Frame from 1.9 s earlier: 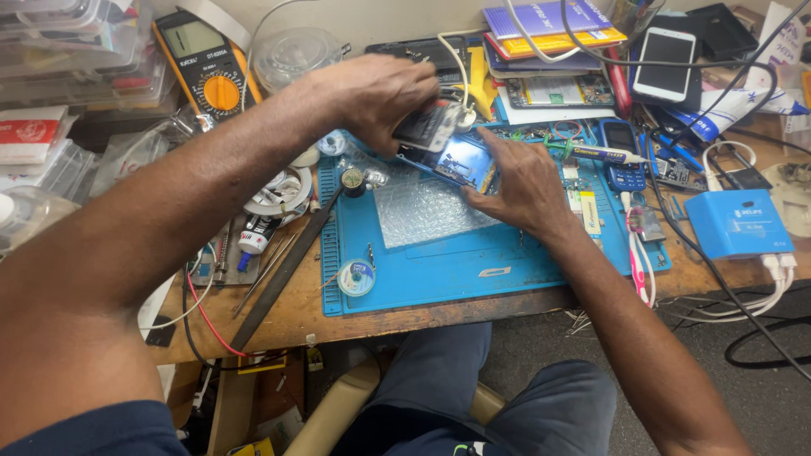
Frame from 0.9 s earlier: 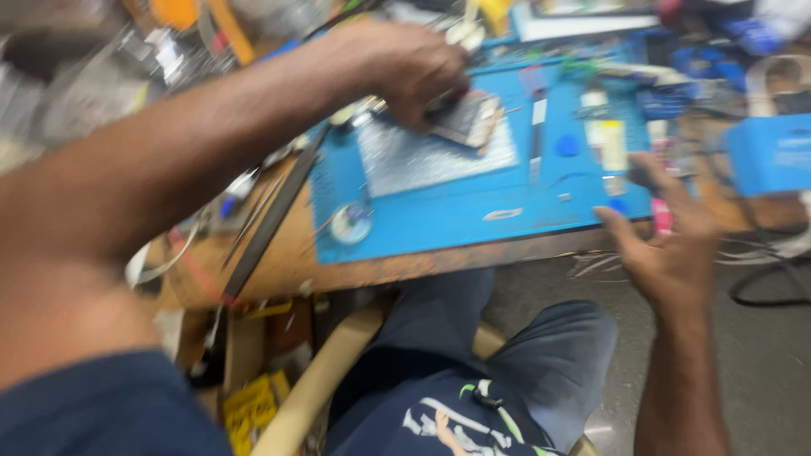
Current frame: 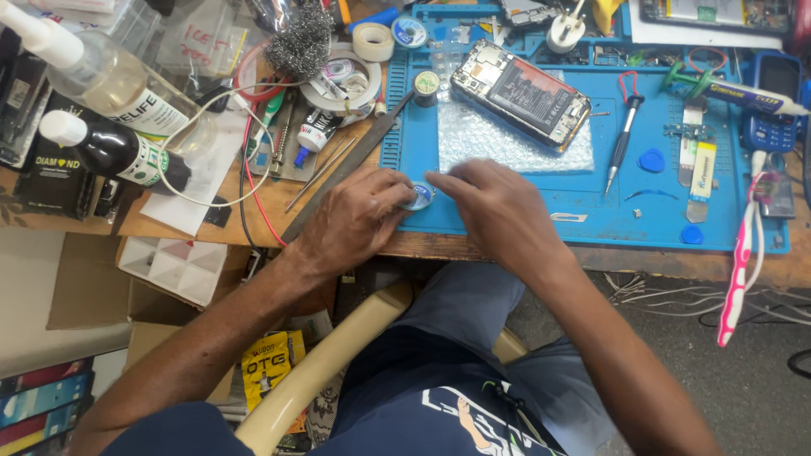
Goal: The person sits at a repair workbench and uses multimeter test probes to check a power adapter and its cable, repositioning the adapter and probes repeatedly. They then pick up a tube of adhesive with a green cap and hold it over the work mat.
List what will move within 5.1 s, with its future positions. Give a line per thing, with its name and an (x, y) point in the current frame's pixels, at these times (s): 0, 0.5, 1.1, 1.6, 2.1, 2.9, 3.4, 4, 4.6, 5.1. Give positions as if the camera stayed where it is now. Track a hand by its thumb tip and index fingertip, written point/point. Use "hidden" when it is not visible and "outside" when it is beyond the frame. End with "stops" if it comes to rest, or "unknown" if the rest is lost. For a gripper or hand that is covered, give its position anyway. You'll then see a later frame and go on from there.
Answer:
small narrow circuit board: hidden hidden (509, 230) (507, 228) (510, 226) (514, 222) (514, 226) (532, 221) (480, 202) (478, 201)
left hand: (402, 214)/(410, 198) (445, 233)/(457, 201) (497, 237)/(493, 227) (489, 234)/(488, 222) (497, 233)/(493, 224) (498, 218)/(492, 217) (501, 220)/(495, 221) (536, 221)/(539, 203) (491, 209)/(500, 200) (490, 216)/(500, 201)
right hand: (462, 199)/(438, 182) (529, 230)/(511, 207) (611, 264)/(612, 241) (601, 290)/(605, 272) (540, 239)/(540, 219) (539, 231)/(542, 207) (537, 232)/(540, 217) (534, 251)/(552, 239) outside unknown

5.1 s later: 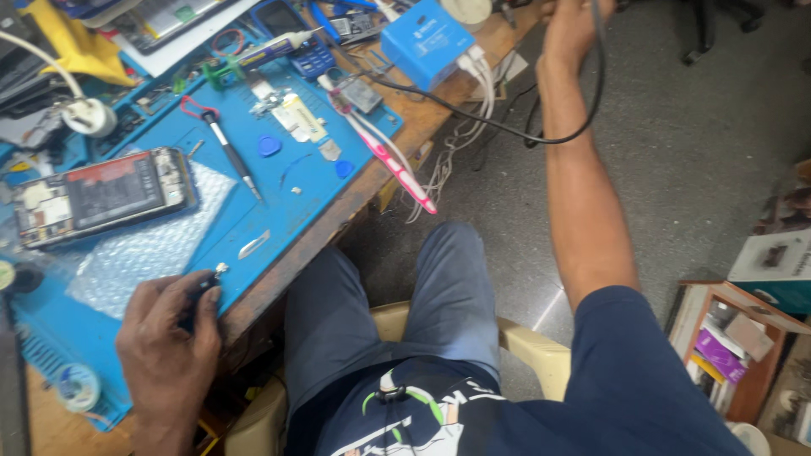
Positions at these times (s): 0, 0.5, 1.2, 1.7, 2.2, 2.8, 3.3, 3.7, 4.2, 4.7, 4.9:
left hand: (212, 290)/(206, 273) (221, 289)/(206, 282) (227, 285)/(213, 280) (231, 284)/(216, 278) stops

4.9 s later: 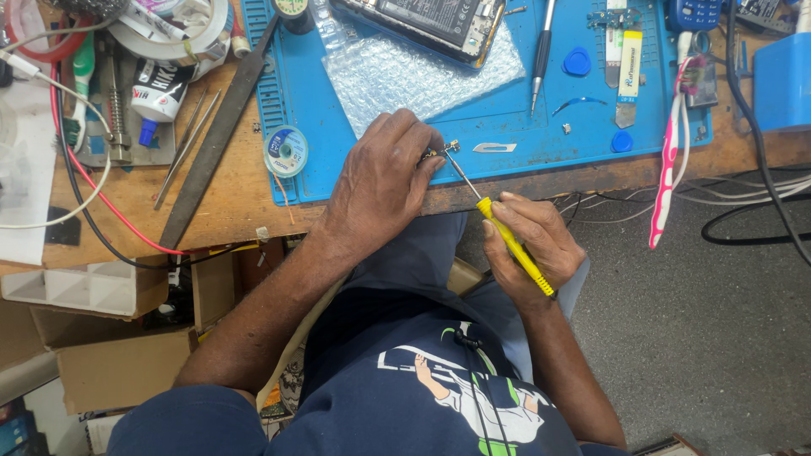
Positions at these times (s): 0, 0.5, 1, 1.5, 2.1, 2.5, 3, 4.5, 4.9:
slim yellow-handled soldering iron: (506, 233) (512, 233) (520, 229) (514, 231) (562, 223) (598, 144) (584, 151) outside outside
syringe tube with green plunger: hidden hidden hidden hidden hidden hidden hidden outside (599, 6)
left hand: (440, 165)/(434, 150) (441, 163)/(435, 148) (439, 163)/(434, 149) (440, 163)/(434, 149) (433, 159)/(433, 145) (420, 162)/(423, 129) (417, 170)/(424, 140) (468, 164)/(487, 140) (511, 149)/(534, 97)
right hand: (489, 221)/(498, 207) (493, 220)/(502, 206) (500, 216)/(510, 203) (497, 217)/(505, 205) (545, 208)/(559, 190) (569, 138)/(582, 111) (554, 140)/(564, 126) (796, 28)/outside outside

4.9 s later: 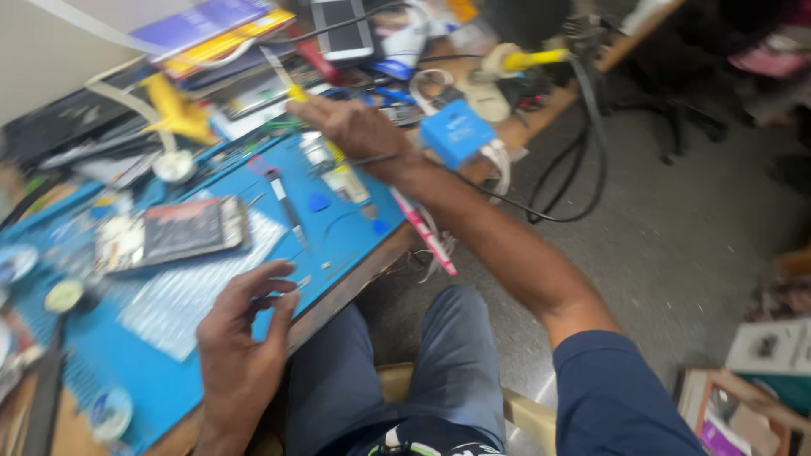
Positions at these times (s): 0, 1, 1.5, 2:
slim yellow-handled soldering iron: (308, 111) (406, 226) stops
syringe tube with green plunger: (300, 175) (263, 264) (270, 268) (272, 266)
left hand: (295, 290)/(279, 255) (266, 275)/(206, 259) (273, 278)/(217, 262) (274, 277)/(220, 262)
right hand: (327, 129)/(287, 102) (379, 242)/(396, 209) stops

